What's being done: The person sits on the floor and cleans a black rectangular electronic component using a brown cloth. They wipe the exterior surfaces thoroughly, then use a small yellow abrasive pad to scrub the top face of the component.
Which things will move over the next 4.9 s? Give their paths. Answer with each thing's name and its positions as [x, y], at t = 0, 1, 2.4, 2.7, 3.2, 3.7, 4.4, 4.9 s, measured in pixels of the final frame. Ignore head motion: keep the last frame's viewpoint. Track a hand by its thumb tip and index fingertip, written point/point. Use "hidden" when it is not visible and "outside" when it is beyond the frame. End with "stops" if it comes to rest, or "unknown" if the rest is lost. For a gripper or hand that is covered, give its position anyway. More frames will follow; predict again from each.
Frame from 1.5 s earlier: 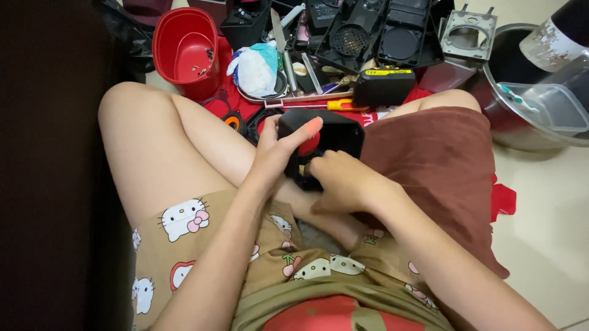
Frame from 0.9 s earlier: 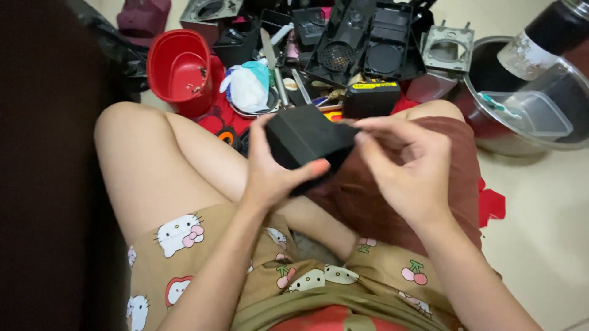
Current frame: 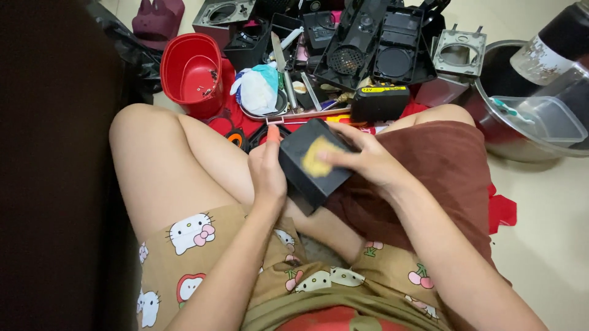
black plastic speaker housing: [315, 164] [343, 154] [334, 159] stops
small yellow abrasive pad: [319, 156] [345, 132] [327, 174] [333, 147] [333, 167] [309, 174] [319, 160] [323, 166]
left hand: [269, 128]/[287, 159] [346, 190]/[334, 163] [338, 205]/[332, 191] [334, 204]/[328, 189] [339, 206]/[334, 187] stops
right hand: [314, 157]/[320, 125] [339, 133]/[358, 118] [316, 192]/[319, 129] [323, 161]/[322, 129] [329, 165]/[331, 152] [318, 168]/[316, 166] [321, 158]/[330, 155] [324, 163]/[335, 157]

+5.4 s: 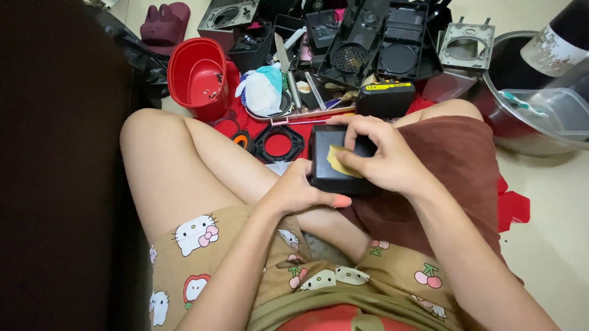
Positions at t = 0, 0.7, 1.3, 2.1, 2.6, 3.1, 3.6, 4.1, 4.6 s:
small yellow abrasive pad: [342, 161] [336, 165] [340, 161] [333, 165] [331, 170] [336, 171] [341, 169] [338, 162] [333, 175]
right hand: [338, 155]/[350, 156] [331, 161]/[341, 158] [335, 158]/[345, 158] [329, 165]/[339, 159] [327, 168]/[337, 162] [331, 170]/[340, 164] [333, 167]/[345, 164] [333, 160]/[343, 157] [331, 175]/[341, 166]

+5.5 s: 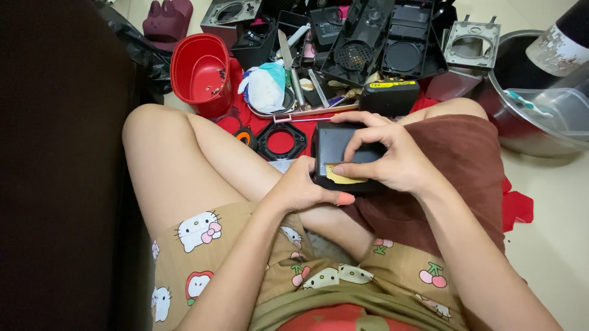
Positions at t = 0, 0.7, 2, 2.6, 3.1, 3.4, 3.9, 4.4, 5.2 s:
small yellow abrasive pad: [343, 174] [344, 174] [356, 147] [357, 144] [364, 166] [364, 163] [372, 150] [370, 160] [363, 148]
right hand: [337, 174]/[346, 165] [336, 175]/[347, 164] [346, 148]/[354, 120] [349, 145]/[355, 122] [353, 166]/[357, 123] [356, 163]/[357, 122] [367, 149]/[362, 123] [364, 160]/[362, 122] [354, 146]/[358, 121]

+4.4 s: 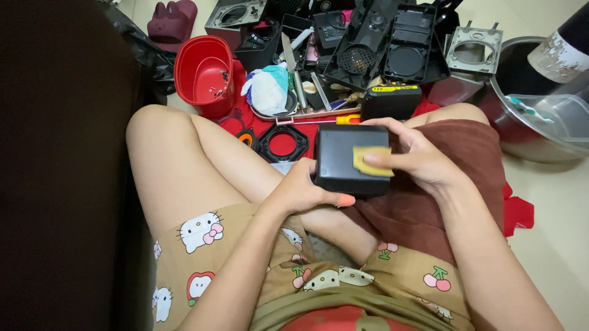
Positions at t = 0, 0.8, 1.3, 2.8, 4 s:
black plastic speaker housing: [352, 159] [352, 157] [350, 156] [350, 157] [336, 146]
small yellow abrasive pad: [372, 161] [365, 149] [360, 158] [365, 153] [333, 133]
left hand: [352, 203]/[339, 190] [350, 202]/[339, 188] [352, 199]/[340, 186] [351, 198]/[341, 187] [353, 189]/[341, 177]
right hand: [366, 161]/[364, 123] [356, 147]/[361, 123] [353, 158]/[360, 122] [357, 154]/[361, 122] [328, 134]/[334, 115]

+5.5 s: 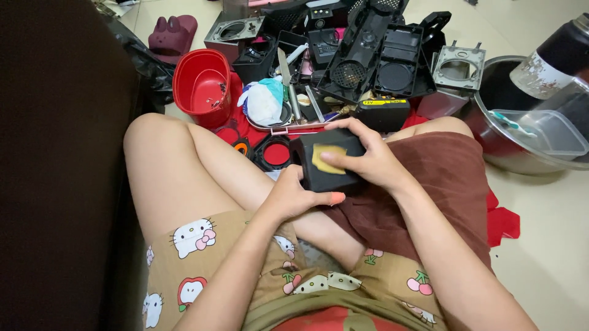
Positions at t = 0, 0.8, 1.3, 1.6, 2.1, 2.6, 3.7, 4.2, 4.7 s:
small yellow abrasive pad: [329, 158] [331, 154] [331, 166] [333, 165] [333, 169] [326, 170] [322, 154] [329, 146] [323, 153]
left hand: [341, 203]/[330, 195] [343, 202]/[331, 195] [341, 202]/[331, 196] [341, 203]/[329, 196] [343, 203]/[330, 197] [254, 136]/[310, 146] [286, 130]/[295, 157] [288, 135]/[302, 153] [289, 136]/[302, 151]
right hand: [323, 161]/[326, 130] [323, 159]/[326, 130] [324, 172]/[325, 131] [324, 168]/[325, 130] [324, 174]/[326, 131] [316, 170]/[320, 135] [315, 145]/[330, 150] [321, 135]/[332, 150] [315, 143]/[332, 151]

